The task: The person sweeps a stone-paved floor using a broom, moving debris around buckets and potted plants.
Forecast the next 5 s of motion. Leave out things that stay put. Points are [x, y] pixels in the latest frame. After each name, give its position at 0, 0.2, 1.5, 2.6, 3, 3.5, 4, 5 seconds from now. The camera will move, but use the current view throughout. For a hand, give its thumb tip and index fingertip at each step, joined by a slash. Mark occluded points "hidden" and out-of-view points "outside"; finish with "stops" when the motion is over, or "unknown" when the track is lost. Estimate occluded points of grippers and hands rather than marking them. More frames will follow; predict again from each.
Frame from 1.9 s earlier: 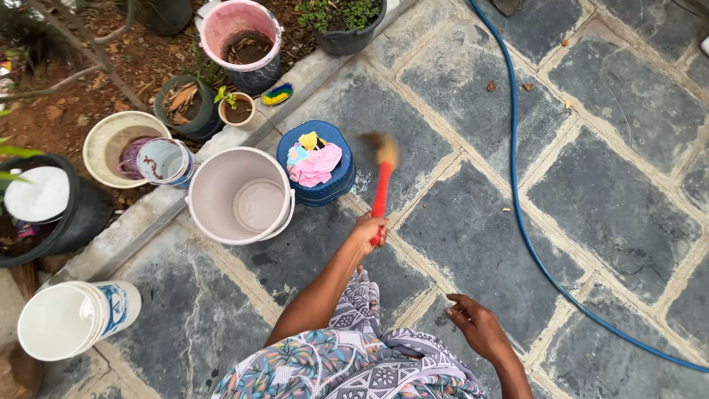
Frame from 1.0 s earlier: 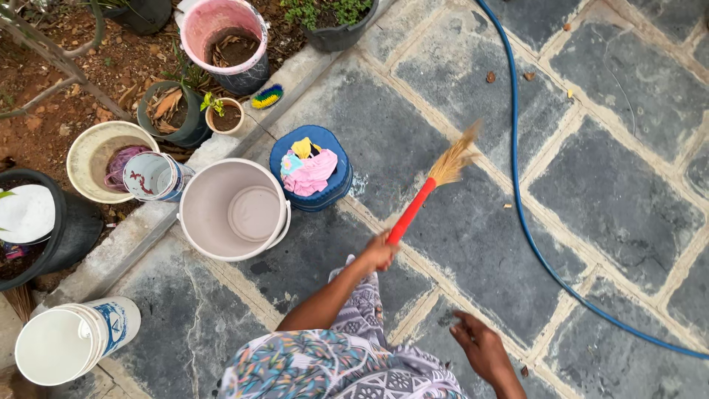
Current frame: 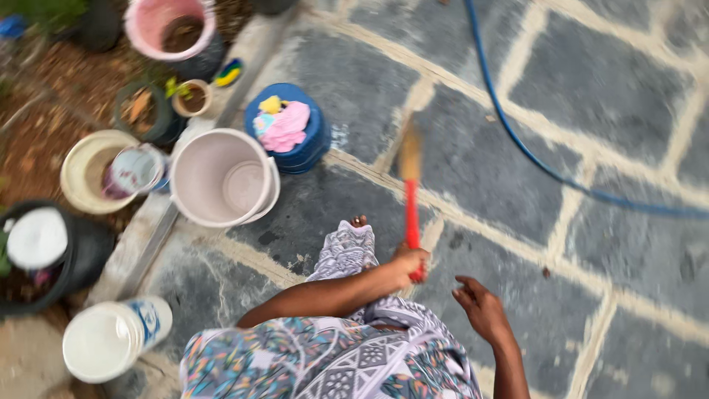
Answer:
grass broom with red handle: [411, 186] [432, 225] [498, 331] [630, 369] [472, 394] [612, 295] outside outside
left hand: [432, 254]/[427, 246] [439, 262]/[434, 262] [419, 319]/[434, 307] [486, 346]/[496, 340] [498, 313]/[504, 307] [646, 283]/[648, 272] [674, 336]/[686, 331] outside
right hand: [456, 291]/[460, 278] [456, 303]/[460, 290] [462, 362]/[467, 355] [506, 366]/[509, 366] [457, 372]/[453, 376] [518, 345]/[533, 344] outside outside

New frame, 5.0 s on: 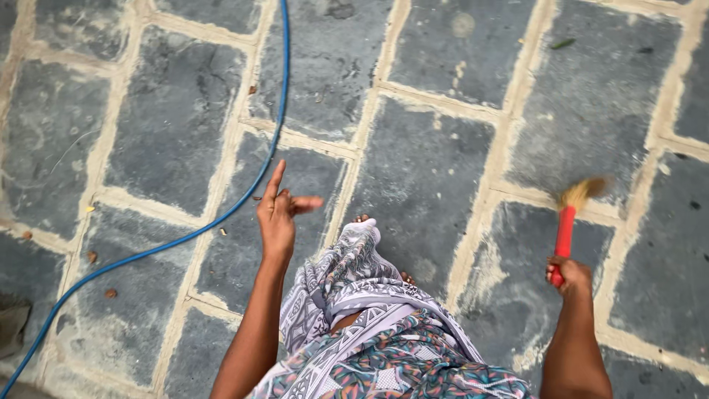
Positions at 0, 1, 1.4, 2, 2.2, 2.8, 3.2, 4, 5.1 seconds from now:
grass broom with red handle: [567, 213] [597, 142] [458, 89] [677, 57] [675, 83] [455, 14] [668, 56] outside outside
small green leaf: [563, 44] [563, 44] [563, 44] [563, 44] [563, 44] outside outside stops
left hand: [282, 193]/[283, 163] [332, 72]/[339, 68] [410, 12]/[413, 10] outside outside outside outside outside outside
right hand: [539, 250]/[541, 251] [554, 211]/[566, 209] [475, 163]/[476, 147] [626, 142]/[635, 140] [632, 123]/[636, 128] [516, 103]/[521, 77] [629, 110]/[630, 115] [582, 40]/[600, 28] [675, 4]/outside

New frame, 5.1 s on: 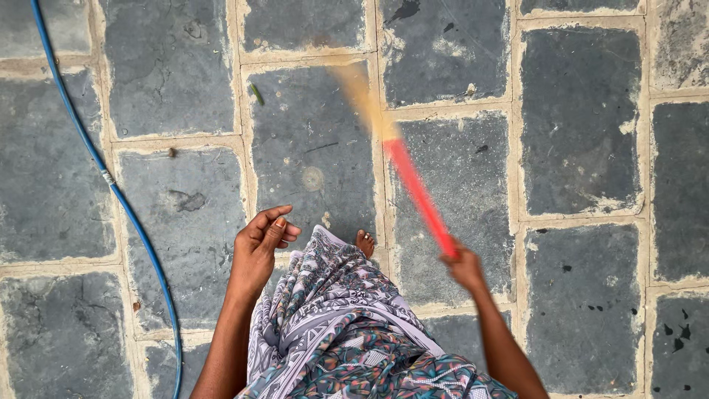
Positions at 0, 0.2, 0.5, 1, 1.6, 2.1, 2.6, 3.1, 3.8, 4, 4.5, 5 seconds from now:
grass broom with red handle: [394, 146] [494, 157] [415, 162] [331, 138] [322, 118] [290, 79] [360, 66] [241, 43] outside [292, 11] outside outside
small green leaf: [257, 94] [257, 94] [257, 94] [257, 94] [257, 94] [77, 167] [128, 194] stops
small brown dry leaf: [172, 152] [136, 166] stops
left hand: [281, 220]/[291, 209] [284, 222]/[293, 212] [286, 232]/[293, 220] [267, 213]/[276, 203] [214, 141]/[231, 140] [145, 102]/[163, 91] [116, 107]/[114, 93] [165, 35]/[181, 35] outside outside outside outside
right hand: [440, 257]/[449, 237] [481, 239]/[489, 235] [423, 229]/[429, 217] [405, 225]/[409, 203] [355, 179]/[359, 170] [367, 165]/[373, 142] [363, 126]/[370, 126] [338, 115]/[339, 79] [410, 61]/[416, 59] [361, 64]/[360, 51] [469, 0]/outside outside

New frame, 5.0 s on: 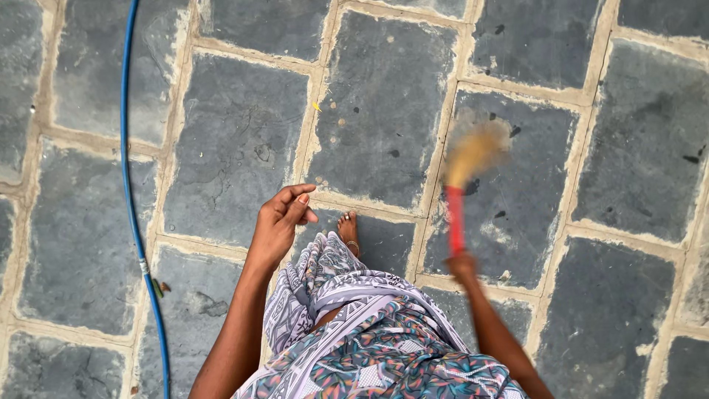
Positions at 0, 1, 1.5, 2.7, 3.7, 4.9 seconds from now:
grass broom with red handle: [454, 192] [456, 112] [320, 84] [364, 7] outside outside
left hand: [305, 197]/[315, 189] [238, 111]/[252, 112] [282, 25]/[293, 25] outside outside outside
right hand: [442, 258]/[446, 258] [452, 167]/[454, 166] [415, 139]/[414, 112] [451, 76]/[450, 51] outside outside

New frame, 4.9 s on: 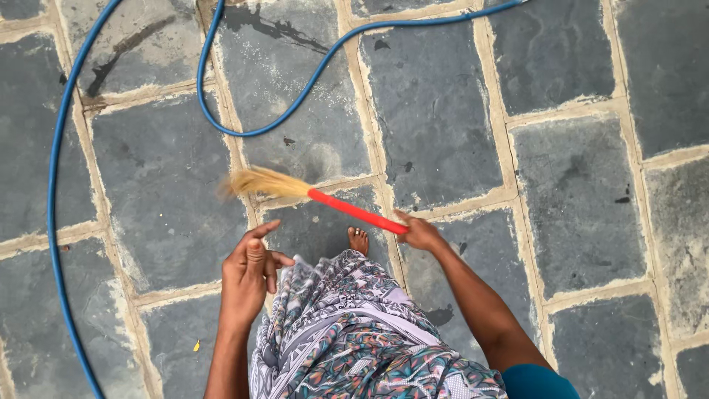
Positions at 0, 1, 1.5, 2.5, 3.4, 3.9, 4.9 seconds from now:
grass broom with red handle: [315, 194] [425, 101] [266, 177] [158, 240] [56, 49] [82, 138] [89, 266]
left hand: [255, 239]/[272, 224] [260, 262]/[261, 250] [239, 268]/[242, 252] [27, 296]/[44, 279] outside outside [10, 318]/[6, 305]
right hand: [401, 241]/[399, 211] [428, 160]/[431, 156] [372, 208]/[365, 188] [257, 226]/[249, 211] [165, 66]/[164, 61] [135, 128]/[138, 128] [140, 205]/[142, 207]

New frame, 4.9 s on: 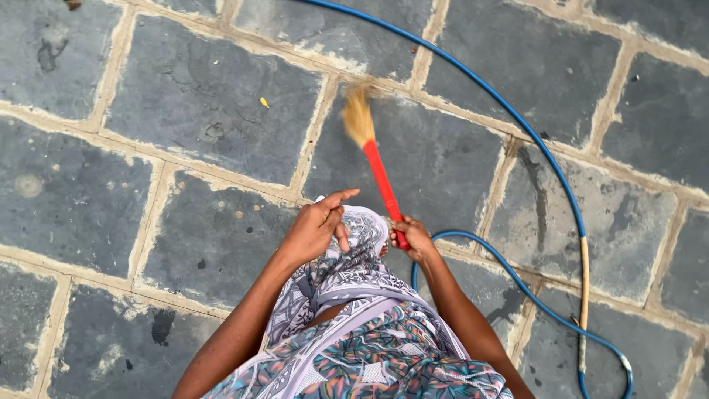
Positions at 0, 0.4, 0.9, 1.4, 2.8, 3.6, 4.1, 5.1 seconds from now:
grass broom with red handle: [371, 150] [347, 193] [417, 81] [551, 197] [304, 79] [281, 16] [276, 59] outside
left hand: [342, 205]/[357, 193] [289, 180]/[298, 166] [278, 134]/[290, 132] [319, 83]/[327, 84] [347, 97]/[348, 99] [214, 83]/[234, 83] [158, 96]/[181, 96] [166, 8]/[169, 12]
right hand: [396, 227]/[394, 221] [419, 260]/[419, 243] [436, 189]/[452, 172] [509, 213]/[515, 215] [412, 119]/[394, 104] [367, 81]/[368, 70] [335, 80]/[337, 75] outside

